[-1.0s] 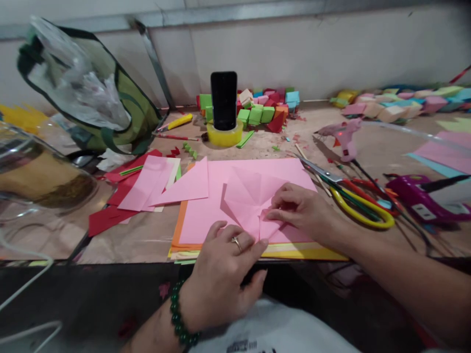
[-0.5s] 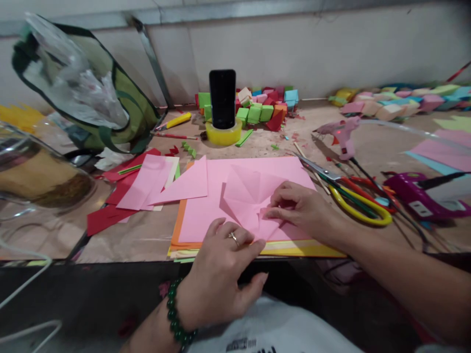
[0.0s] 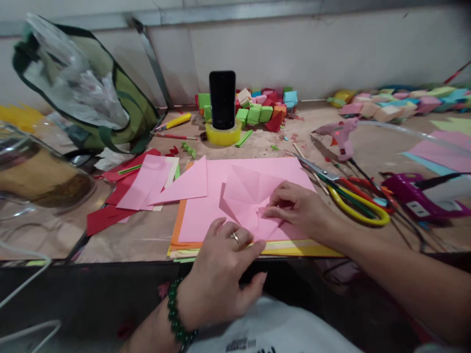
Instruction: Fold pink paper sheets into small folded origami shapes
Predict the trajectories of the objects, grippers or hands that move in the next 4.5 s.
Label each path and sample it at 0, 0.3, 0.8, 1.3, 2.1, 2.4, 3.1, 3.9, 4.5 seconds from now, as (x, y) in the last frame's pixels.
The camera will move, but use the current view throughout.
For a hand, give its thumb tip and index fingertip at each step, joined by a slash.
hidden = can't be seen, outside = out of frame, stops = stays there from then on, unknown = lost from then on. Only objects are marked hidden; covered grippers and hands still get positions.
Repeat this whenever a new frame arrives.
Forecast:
folded pink origami paper: (253, 200) (252, 201) (252, 201) (252, 201) (253, 202) (253, 201) (259, 197) (257, 210) (249, 205)
left hand: (265, 274)/(268, 246) (258, 274)/(267, 249) (253, 271)/(267, 250) (254, 272)/(268, 251) (260, 267)/(269, 260) (261, 272)/(265, 261) (281, 237)/(268, 227) (240, 223)/(246, 221) (243, 244)/(249, 231)
right hand: (261, 211)/(273, 212) (262, 211)/(272, 212) (261, 211)/(271, 213) (262, 211)/(272, 212) (289, 210)/(275, 192) (299, 202)/(279, 195) (315, 209)/(298, 207) (275, 232)/(274, 235) (261, 205)/(268, 209)

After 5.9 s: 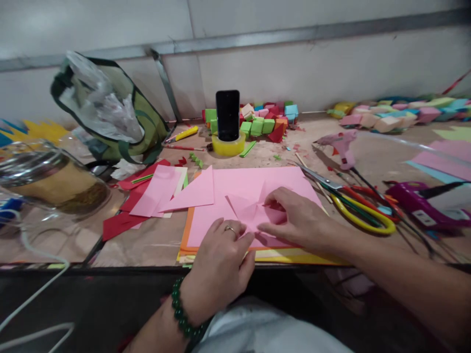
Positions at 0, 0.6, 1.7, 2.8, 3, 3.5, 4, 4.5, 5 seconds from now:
folded pink origami paper: (252, 211) (257, 213) (265, 206) (254, 217) (252, 217) (250, 216) (249, 216) (250, 214) (252, 215)
left hand: (250, 249)/(257, 240) (248, 248)/(257, 242) (266, 232)/(264, 232) (252, 256)/(254, 240) (249, 256)/(251, 242) (247, 255)/(258, 239) (246, 254)/(256, 240) (254, 261)/(257, 246) (264, 257)/(265, 238)
right hand: (262, 224)/(268, 208) (299, 212)/(278, 203) (307, 200)/(289, 193) (268, 220)/(271, 219) (261, 218)/(271, 217) (261, 218)/(273, 219) (261, 218)/(274, 219) (261, 219)/(274, 218) (268, 215)/(268, 207)

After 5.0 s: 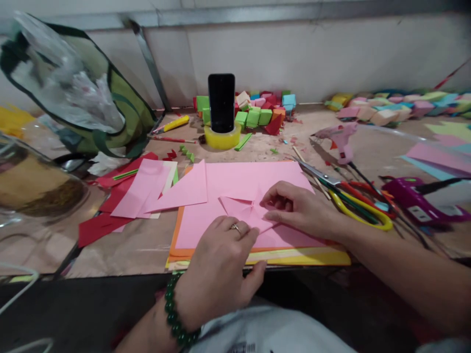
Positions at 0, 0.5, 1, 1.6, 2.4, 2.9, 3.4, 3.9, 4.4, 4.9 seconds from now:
folded pink origami paper: (249, 214) (249, 212) (248, 212) (255, 213) (259, 213) (256, 212) (255, 213) (250, 213) (256, 215) (256, 214)
left hand: (262, 260)/(263, 239) (261, 261)/(260, 238) (267, 264)/(266, 231) (264, 264)/(266, 232) (257, 260)/(267, 234) (262, 264)/(266, 229) (263, 266)/(267, 233) (230, 250)/(253, 240) (247, 251)/(264, 230) (267, 261)/(265, 233)
right hand: (266, 214)/(266, 205) (263, 214)/(265, 207) (261, 217)/(260, 208) (325, 211)/(295, 208) (312, 237)/(287, 228) (306, 235)/(284, 226) (297, 235)/(276, 225) (300, 233)/(276, 226) (295, 236)/(279, 228) (302, 236)/(281, 227)

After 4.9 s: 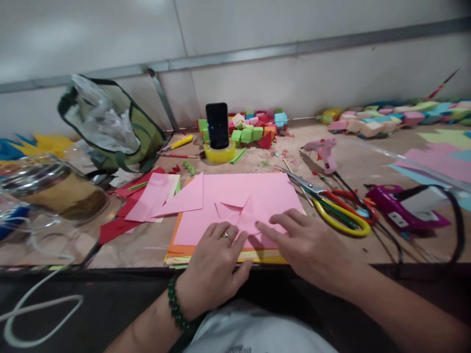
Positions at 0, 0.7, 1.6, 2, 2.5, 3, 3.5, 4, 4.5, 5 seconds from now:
folded pink origami paper: (241, 218) (238, 222) (243, 227) (244, 224) (232, 225) (240, 227) (246, 237) (248, 204) (225, 179) (234, 169)
left hand: (249, 258)/(249, 234) (248, 279)/(242, 239) (247, 265)/(244, 243) (238, 262)/(240, 245) (238, 265)/(234, 250) (233, 267)/(231, 249) (232, 232)/(225, 217) (237, 205)/(234, 192) (223, 169)/(223, 171) (217, 172)/(222, 155)
right hand: (279, 236)/(263, 229) (275, 241)/(262, 238) (278, 238)/(268, 243) (285, 234)/(272, 237) (239, 238)/(255, 241) (265, 229)/(286, 235) (254, 223)/(258, 201) (251, 199)/(257, 194) (249, 174)/(247, 149) (248, 178)/(241, 171)

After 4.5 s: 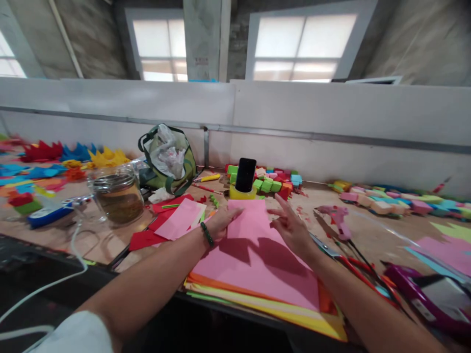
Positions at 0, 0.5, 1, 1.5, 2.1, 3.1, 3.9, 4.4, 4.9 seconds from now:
folded pink origami paper: (249, 220) (258, 213) (259, 215) (258, 216) (256, 215) (257, 214) (258, 214) (259, 218) (257, 220)
left hand: (250, 211)/(248, 212) (245, 212)/(249, 199) (255, 224)/(258, 214) (254, 217)/(255, 209) (254, 215)/(253, 219) (256, 219)/(251, 221) (254, 216)/(253, 219) (253, 219)/(248, 221) (241, 210)/(244, 219)
right hand: (271, 221)/(271, 199) (270, 224)/(264, 216) (267, 224)/(265, 211) (265, 221)/(266, 216) (264, 220)/(263, 213) (263, 221)/(263, 219) (266, 221)/(265, 221) (267, 224)/(264, 217) (273, 229)/(267, 225)

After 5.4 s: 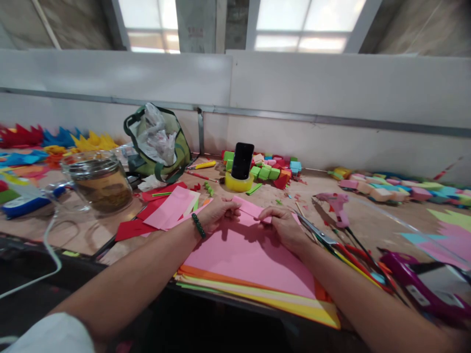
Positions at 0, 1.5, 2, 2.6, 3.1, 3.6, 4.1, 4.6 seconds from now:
folded pink origami paper: (251, 210) (261, 220) (262, 222) (261, 227) (262, 236) (261, 236) (260, 234) (255, 224)
left hand: (245, 205)/(238, 208) (256, 208)/(255, 218) (255, 213)/(257, 220) (258, 213)/(252, 225) (262, 219)/(248, 229) (258, 214)/(243, 230) (259, 222)/(248, 233) (255, 225)/(247, 230)
right hand: (268, 222)/(261, 219) (253, 221)/(252, 222) (251, 223)/(248, 224) (251, 224)/(252, 233) (248, 231)/(252, 241) (249, 235)/(250, 241) (249, 236)/(248, 242) (255, 225)/(259, 234)

